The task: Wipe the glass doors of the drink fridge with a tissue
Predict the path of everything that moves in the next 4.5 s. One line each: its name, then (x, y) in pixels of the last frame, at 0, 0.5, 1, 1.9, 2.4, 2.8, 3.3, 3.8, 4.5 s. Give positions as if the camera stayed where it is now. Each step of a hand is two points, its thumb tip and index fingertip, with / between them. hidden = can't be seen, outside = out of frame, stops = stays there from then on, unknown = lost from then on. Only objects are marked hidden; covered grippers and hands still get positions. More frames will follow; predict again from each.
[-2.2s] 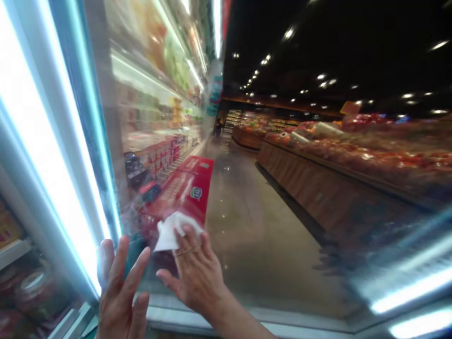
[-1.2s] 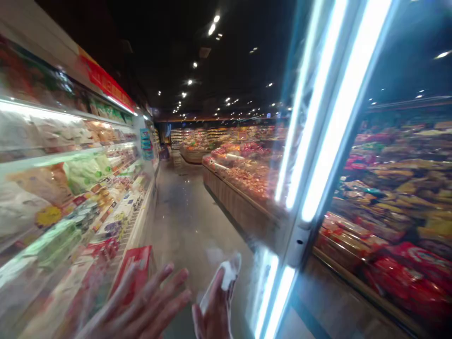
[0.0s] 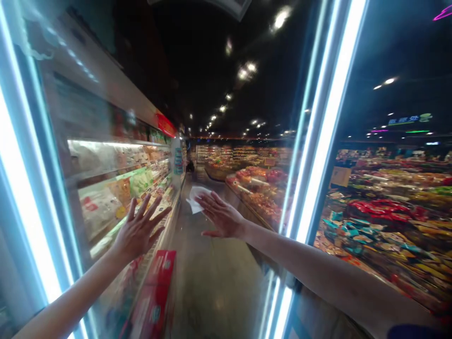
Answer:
white tissue: (199, 199) (154, 170) (101, 131) (103, 157) (243, 137) (270, 157) (290, 164) (238, 151) (118, 160)
left hand: (165, 229)/(171, 209) (136, 217)/(134, 195) (117, 232)/(113, 210) (119, 228)/(109, 205) (195, 199)/(192, 175) (241, 191)/(246, 167) (243, 188)/(248, 165) (198, 184)/(202, 160) (113, 193)/(98, 169)
right hand: (201, 227)/(196, 195) (156, 208)/(154, 174) (97, 191)/(100, 147) (110, 200)/(102, 158) (212, 173)/(228, 140) (248, 189)/(264, 158) (261, 193)/(278, 166) (216, 182)/(233, 151) (109, 192)/(114, 155)

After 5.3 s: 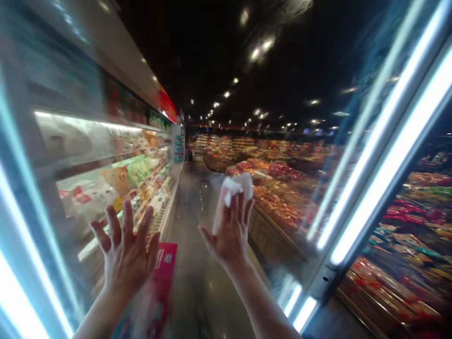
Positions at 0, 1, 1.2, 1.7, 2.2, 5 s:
white tissue: (237, 191) (316, 228) (321, 189) (206, 212) (113, 222) (334, 206)
left hand: (157, 232)/(149, 209) (266, 242)/(278, 224) (244, 242)/(257, 225) (152, 264)/(148, 241) (95, 283)/(87, 262) unknown
right hand: (195, 224)/(223, 192) (288, 241)/(312, 218) (283, 220)/(310, 195) (184, 257)/(190, 227) (100, 263)/(96, 243) (298, 235)/(313, 212)

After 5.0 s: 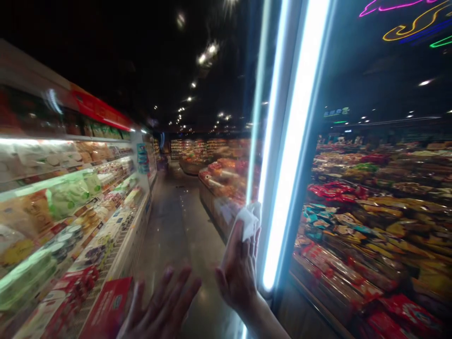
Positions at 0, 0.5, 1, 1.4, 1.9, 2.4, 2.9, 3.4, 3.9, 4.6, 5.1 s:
white tissue: (246, 224) (178, 215) outside hidden hidden hidden outside outside (102, 18) hidden hidden
right hand: (205, 277)/(223, 238) (127, 316)/(152, 237) outside unknown

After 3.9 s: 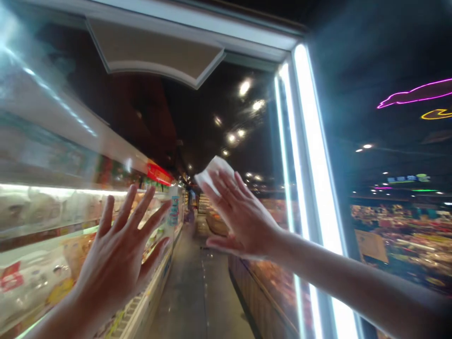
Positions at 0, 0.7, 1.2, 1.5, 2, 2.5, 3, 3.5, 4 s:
white tissue: (215, 176) (100, 185) outside outside (7, 268) (260, 282) outside (178, 297) (81, 292)
left hand: (162, 236)/(171, 202) (12, 276)/(20, 236) outside outside outside (93, 334)/(94, 292) outside outside/(92, 338) outside
right hand: (202, 257)/(198, 191) (59, 286)/(79, 212) outside outside outside/(4, 260) (203, 328)/(241, 280) outside outside/(155, 311) outside/(44, 316)

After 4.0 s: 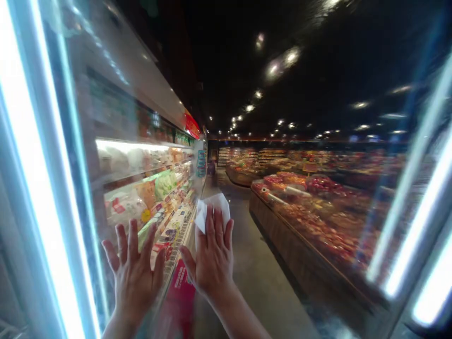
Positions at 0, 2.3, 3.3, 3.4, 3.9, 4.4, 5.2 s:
white tissue: (213, 213) (396, 238) (236, 211) (214, 221) (153, 109) (180, 181) (323, 213)
left hand: (162, 255)/(154, 232) (306, 278)/(341, 260) (198, 237)/(204, 212) (184, 233)/(187, 209) (145, 230)/(138, 206) (151, 234)/(140, 211) (300, 249)/(331, 228)
right hand: (183, 252)/(197, 225) (345, 267)/(374, 245) (244, 263)/(236, 211) (223, 263)/(213, 210) (146, 199)/(139, 144) (185, 233)/(179, 188) (337, 253)/(327, 201)

